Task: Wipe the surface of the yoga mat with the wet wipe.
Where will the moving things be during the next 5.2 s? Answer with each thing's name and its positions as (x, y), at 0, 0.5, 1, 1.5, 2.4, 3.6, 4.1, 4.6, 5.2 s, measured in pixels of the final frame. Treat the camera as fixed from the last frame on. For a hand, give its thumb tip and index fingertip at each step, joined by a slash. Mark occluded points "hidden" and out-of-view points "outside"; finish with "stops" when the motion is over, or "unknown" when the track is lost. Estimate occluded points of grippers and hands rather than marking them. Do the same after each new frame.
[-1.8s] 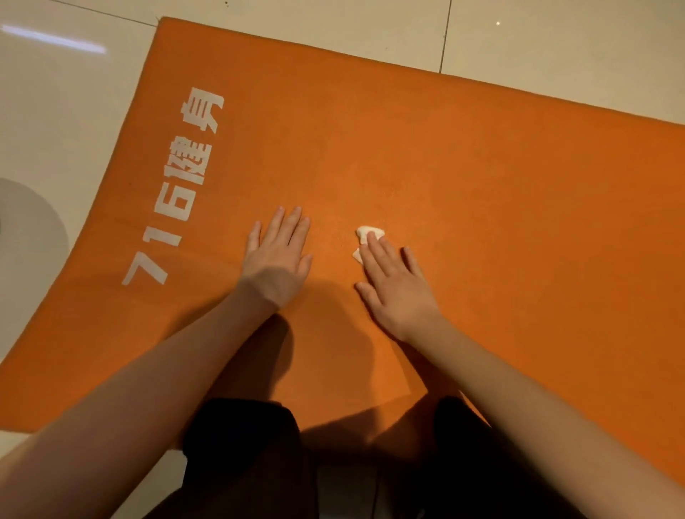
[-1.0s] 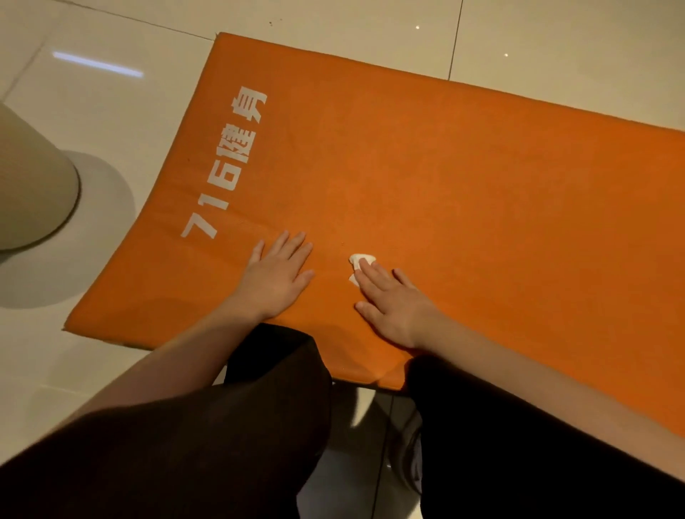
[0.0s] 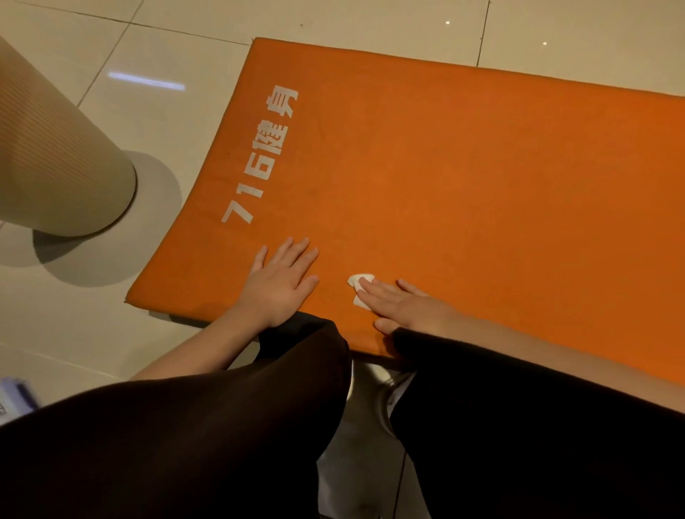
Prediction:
white wet wipe: (362, 288) (331, 297) (303, 304) (300, 273) (314, 233) (319, 185) (365, 148) (367, 134) (346, 142)
left hand: (315, 271)/(315, 242) (270, 260)/(273, 234) (262, 270)/(263, 243) (252, 270)/(259, 248) (273, 235)/(266, 209) (282, 234)/(276, 214) (291, 194)/(285, 173) (292, 189)/(287, 172) (305, 152)/(294, 141)
right hand: (372, 322)/(352, 288) (348, 331)/(325, 297) (323, 332)/(298, 302) (310, 307)/(294, 272) (314, 266)/(314, 237) (317, 212)/(318, 187) (348, 174)/(363, 152) (344, 157)/(360, 138) (341, 172)/(346, 152)

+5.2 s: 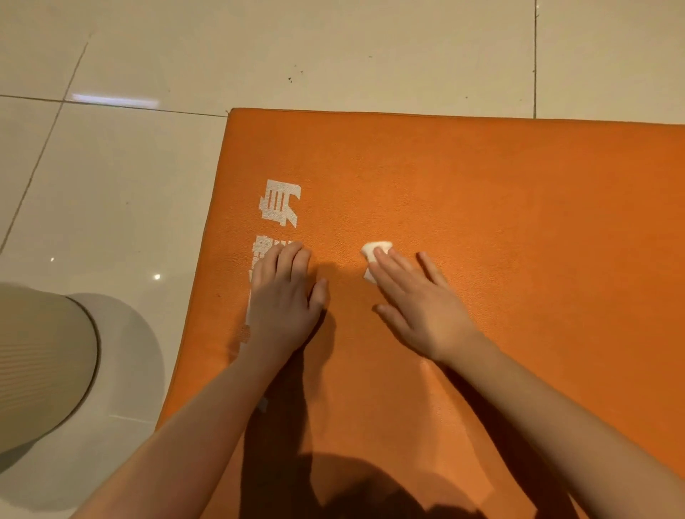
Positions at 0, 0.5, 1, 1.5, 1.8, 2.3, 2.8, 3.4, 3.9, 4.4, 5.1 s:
white wet wipe: (376, 255) (430, 198) (400, 178) (423, 128) (376, 131) (385, 143) (335, 239) (356, 232) (322, 293) (318, 349) (300, 439)
left hand: (321, 276)/(302, 254) (321, 275)/(304, 241) (321, 277)/(309, 242) (320, 277)/(307, 240) (320, 278)/(307, 240) (320, 280)/(309, 241) (295, 290)/(288, 256) (287, 311)/(279, 273) (287, 313)/(277, 279) (275, 364)/(273, 318) (247, 463)/(252, 405)
right hand: (375, 304)/(375, 263) (407, 238)/(424, 200) (382, 222)/(396, 180) (402, 163)/(419, 127) (367, 173)/(376, 130) (374, 185)/(380, 150) (344, 291)/(340, 251) (344, 279)/(351, 229) (316, 348)/(317, 294) (324, 396)/(318, 343) (296, 497)/(296, 430)

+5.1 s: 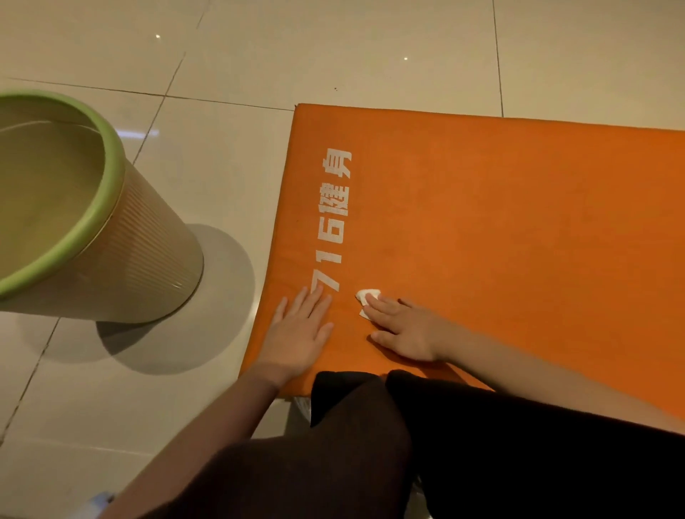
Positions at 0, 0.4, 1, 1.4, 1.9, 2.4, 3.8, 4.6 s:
white wet wipe: (368, 300) (371, 308) (351, 323) (327, 350) (339, 358) (352, 366) (339, 298) (349, 259)
left hand: (331, 317)/(329, 287) (334, 317)/(329, 288) (329, 325)/(328, 293) (310, 321)/(313, 295) (308, 330)/(314, 299) (351, 390)/(370, 349) (359, 322)/(342, 283) (367, 280)/(352, 246)
right hand: (370, 331)/(362, 302) (375, 338)/(364, 308) (360, 357)/(344, 325) (347, 380)/(323, 350) (360, 335)/(335, 311) (378, 330)/(368, 305) (379, 322)/(387, 290) (380, 324)/(387, 289)

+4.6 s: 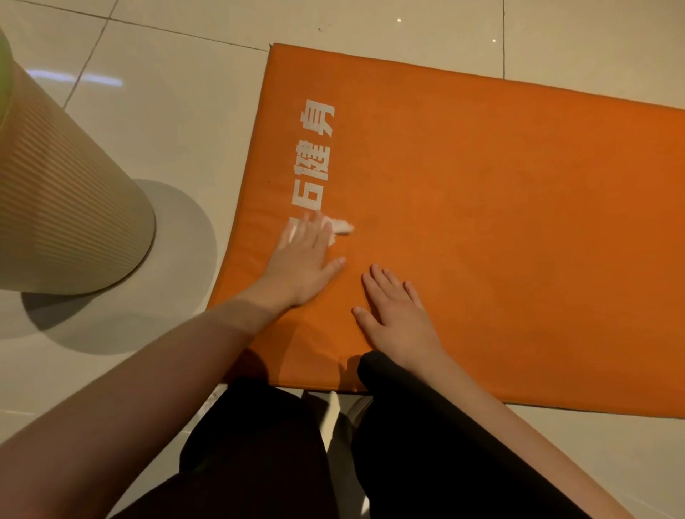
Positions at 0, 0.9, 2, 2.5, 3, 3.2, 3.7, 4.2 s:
white wet wipe: (324, 229) (334, 205) (347, 157) (348, 141) (338, 97) (354, 88) (351, 58) (327, 46)
left hand: (344, 254)/(328, 215) (343, 223)/(334, 198) (358, 190)/(345, 155) (359, 171)/(345, 143) (351, 122)/(338, 92) (363, 115)/(353, 83) (362, 82)/(350, 54) (347, 62)/(325, 40)
right hand: (355, 303)/(365, 265) (359, 298)/(361, 263) (375, 189)/(386, 160) (374, 160)/(386, 132) (369, 142)/(381, 115) (369, 142)/(380, 115) (368, 142)/(381, 113) (358, 141)/(358, 108)

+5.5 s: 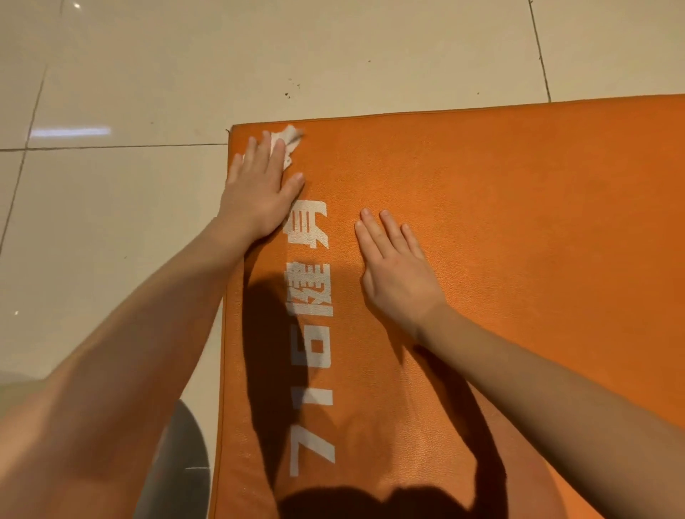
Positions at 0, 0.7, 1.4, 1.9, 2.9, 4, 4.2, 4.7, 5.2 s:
white wet wipe: (278, 146) (292, 222) (275, 220) (285, 283) (285, 372) (274, 464) outside outside outside
left hand: (299, 173)/(277, 136) (311, 249)/(286, 207) (298, 249)/(269, 208) (313, 328)/(281, 274) (308, 415)/(281, 350) (299, 503)/(274, 434) outside/(283, 509) outside outside
right hand: (364, 260)/(359, 212) (366, 260)/(360, 215) (353, 266)/(360, 216) (352, 266)/(362, 217) (351, 421)/(365, 356) (343, 475)/(356, 400) (343, 476)/(356, 401) (350, 485)/(360, 412) (357, 492)/(364, 420)

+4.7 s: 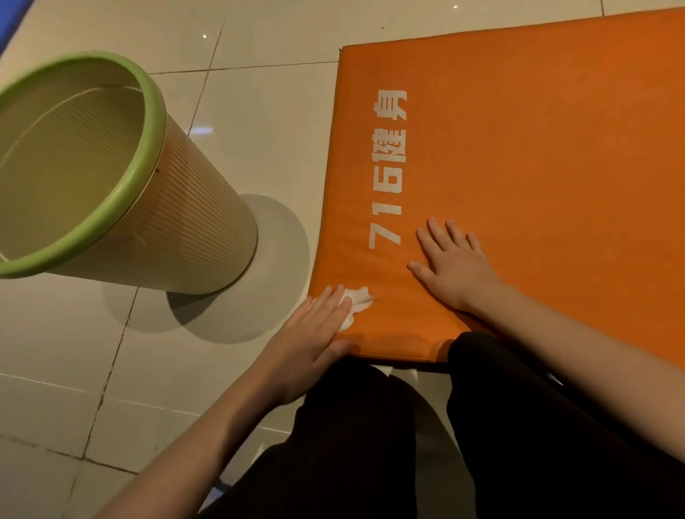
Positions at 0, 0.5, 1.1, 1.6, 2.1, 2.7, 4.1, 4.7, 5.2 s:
white wet wipe: (350, 305) (397, 330) (383, 327) (407, 319) (518, 270) hidden outside (490, 92) (480, 144)
orange yoga mat: (510, 198) (510, 198) (510, 198) (553, 189) (677, 180) outside outside outside (581, 66)
left hand: (355, 334)/(350, 289) (398, 364)/(403, 310) (369, 335)/(367, 291) (385, 351)/(384, 288) (431, 277)/(415, 246) unknown
right hand: (409, 259)/(419, 223) (414, 261)/(422, 226) (399, 340)/(377, 307) (419, 322)/(395, 300) (504, 323)/(504, 253) unknown

